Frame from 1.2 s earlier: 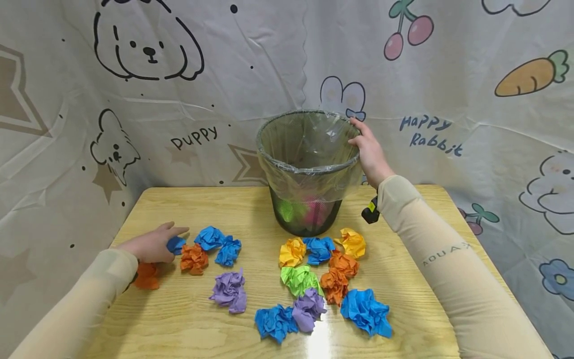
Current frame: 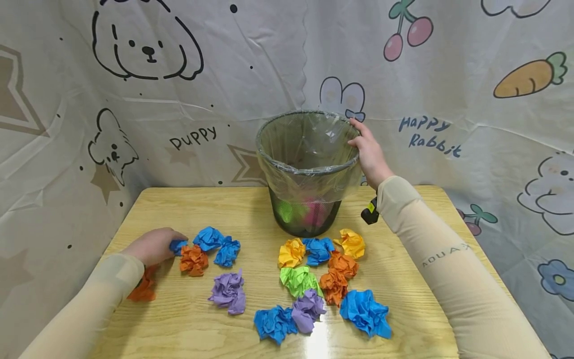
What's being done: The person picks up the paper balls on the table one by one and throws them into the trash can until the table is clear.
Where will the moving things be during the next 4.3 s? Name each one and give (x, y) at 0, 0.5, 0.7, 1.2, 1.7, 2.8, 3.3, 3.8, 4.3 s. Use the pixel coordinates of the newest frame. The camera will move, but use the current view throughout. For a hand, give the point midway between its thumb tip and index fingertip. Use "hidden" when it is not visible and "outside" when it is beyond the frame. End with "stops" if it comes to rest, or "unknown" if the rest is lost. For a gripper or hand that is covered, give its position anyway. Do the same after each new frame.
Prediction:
blue crumpled paper ball: (178, 246) (178, 232) (182, 218) (199, 172) (222, 137) (301, 136) (301, 135) hidden hidden
left hand: (182, 245) (181, 229) (186, 214) (202, 168) (223, 133) (297, 134) (298, 133) (297, 130) (285, 124)

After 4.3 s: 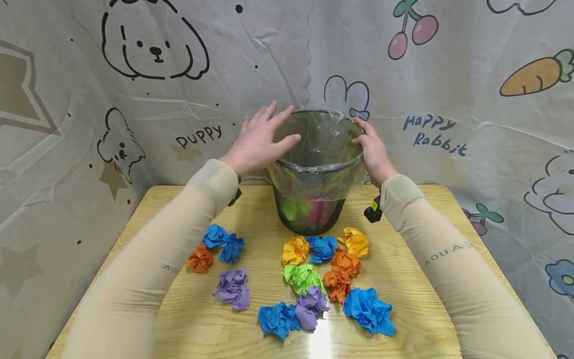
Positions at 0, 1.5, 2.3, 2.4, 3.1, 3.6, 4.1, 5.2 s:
blue crumpled paper ball: (214, 236) (214, 236) (219, 233) (219, 233) (221, 237) (222, 238) (222, 228) (221, 161)
left hand: (290, 122) (228, 187) (224, 225) (225, 227) (225, 236) (225, 237) (224, 224) (224, 160)

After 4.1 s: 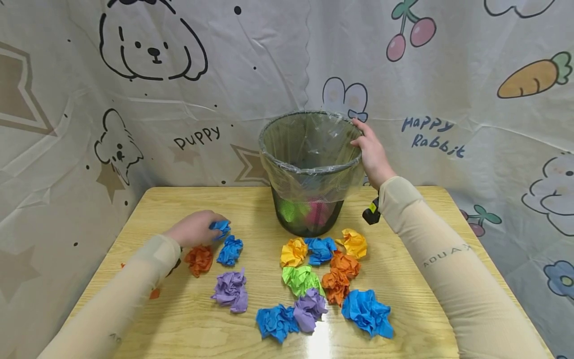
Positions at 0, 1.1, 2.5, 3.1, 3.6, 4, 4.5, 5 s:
blue crumpled paper ball: (221, 229) (219, 162) (299, 133) (307, 138) (307, 137) (308, 171) (309, 212) (309, 212)
left hand: (222, 226) (222, 161) (299, 132) (307, 137) (309, 136) (309, 134) (292, 129) (248, 130)

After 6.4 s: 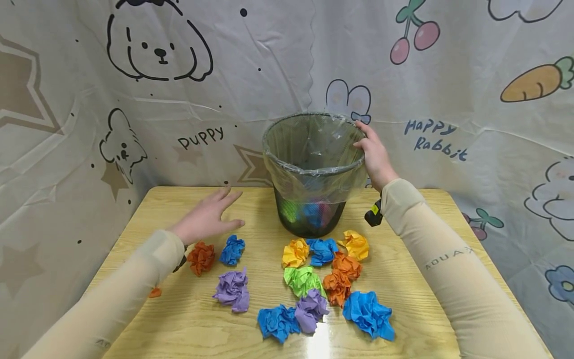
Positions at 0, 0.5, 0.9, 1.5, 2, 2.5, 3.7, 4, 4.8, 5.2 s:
blue crumpled paper ball: (232, 251) (232, 251) (235, 251) (238, 247) (238, 245) (237, 244) (217, 167) (216, 151) (230, 128) (256, 125)
left hand: (239, 205) (243, 223) (243, 230) (244, 241) (242, 246) (241, 245) (228, 166) (227, 149) (241, 125) (266, 123)

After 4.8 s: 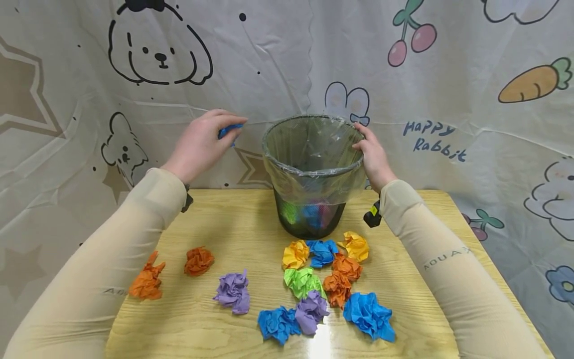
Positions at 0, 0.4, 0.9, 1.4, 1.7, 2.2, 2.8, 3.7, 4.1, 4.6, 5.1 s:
blue crumpled paper ball: (230, 131) (255, 128) (295, 134) (310, 144) (310, 146) (310, 165) (310, 187) stops
left hand: (240, 128) (265, 125) (304, 134) (318, 144) (316, 145) (317, 144) (304, 139) (248, 139) (241, 156) (242, 205) (242, 248)

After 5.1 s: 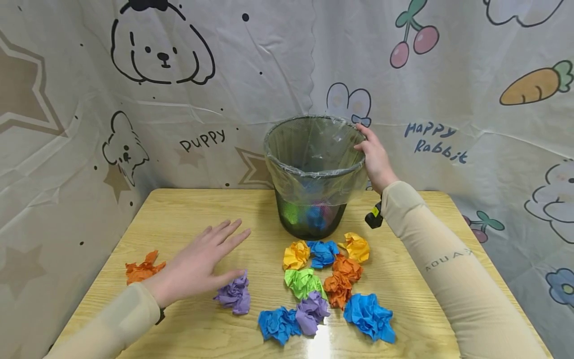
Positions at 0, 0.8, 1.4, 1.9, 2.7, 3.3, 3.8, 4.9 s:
purple crumpled paper ball: (234, 294) (238, 296) (243, 300) (243, 301) (244, 267) (249, 186) (271, 144) (306, 142)
left hand: (244, 248) (246, 292) (245, 299) (243, 297) (243, 264) (248, 188) (267, 145) (300, 139)

